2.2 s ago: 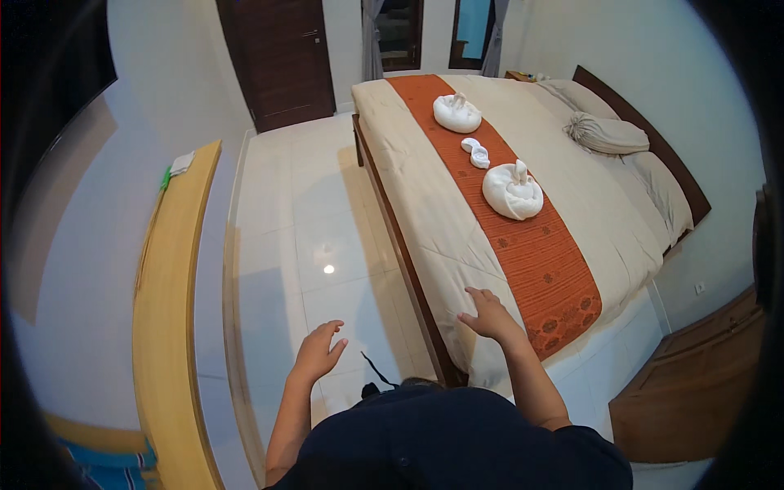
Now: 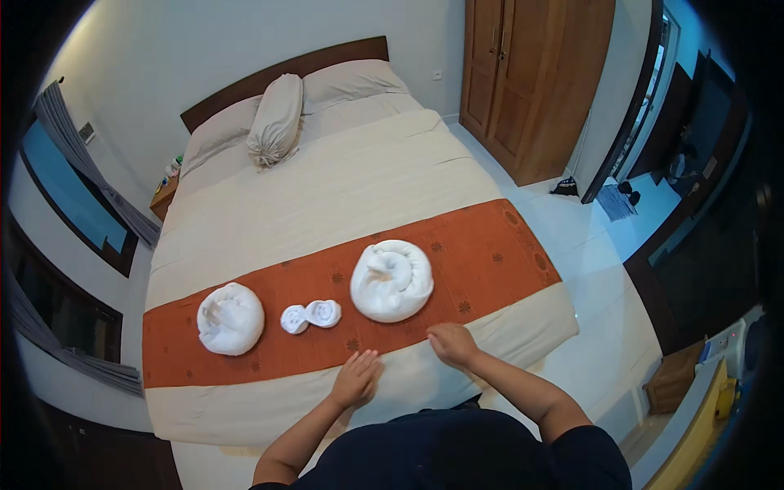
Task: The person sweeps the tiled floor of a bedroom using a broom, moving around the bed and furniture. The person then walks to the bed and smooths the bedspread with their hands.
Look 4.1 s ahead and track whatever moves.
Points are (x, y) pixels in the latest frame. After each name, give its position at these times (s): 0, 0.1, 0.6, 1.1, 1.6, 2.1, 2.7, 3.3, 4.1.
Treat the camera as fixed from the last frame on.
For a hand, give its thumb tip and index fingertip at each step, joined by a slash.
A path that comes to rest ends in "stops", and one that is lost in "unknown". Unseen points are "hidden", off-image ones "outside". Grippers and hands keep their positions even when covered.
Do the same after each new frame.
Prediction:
orange patterned bed runner: (343, 294) (343, 294) (343, 294) (411, 288) (417, 282) (403, 292) (322, 299) stops
left hand: (367, 375)/(374, 359) (430, 345)/(437, 326) (488, 309)/(476, 282) (515, 301)/(518, 283) (524, 304)/(525, 285) (487, 254)/(474, 237) (509, 324)/(499, 301) (422, 459)/(403, 450) (290, 401)/(276, 388)
right hand: (432, 337)/(429, 330) (461, 301)/(461, 289) (527, 273)/(533, 253) (540, 272)/(533, 282) (550, 261)/(552, 257) (496, 238)/(495, 218) (536, 290)/(545, 263) (458, 389)/(452, 369) (330, 326)/(329, 292)

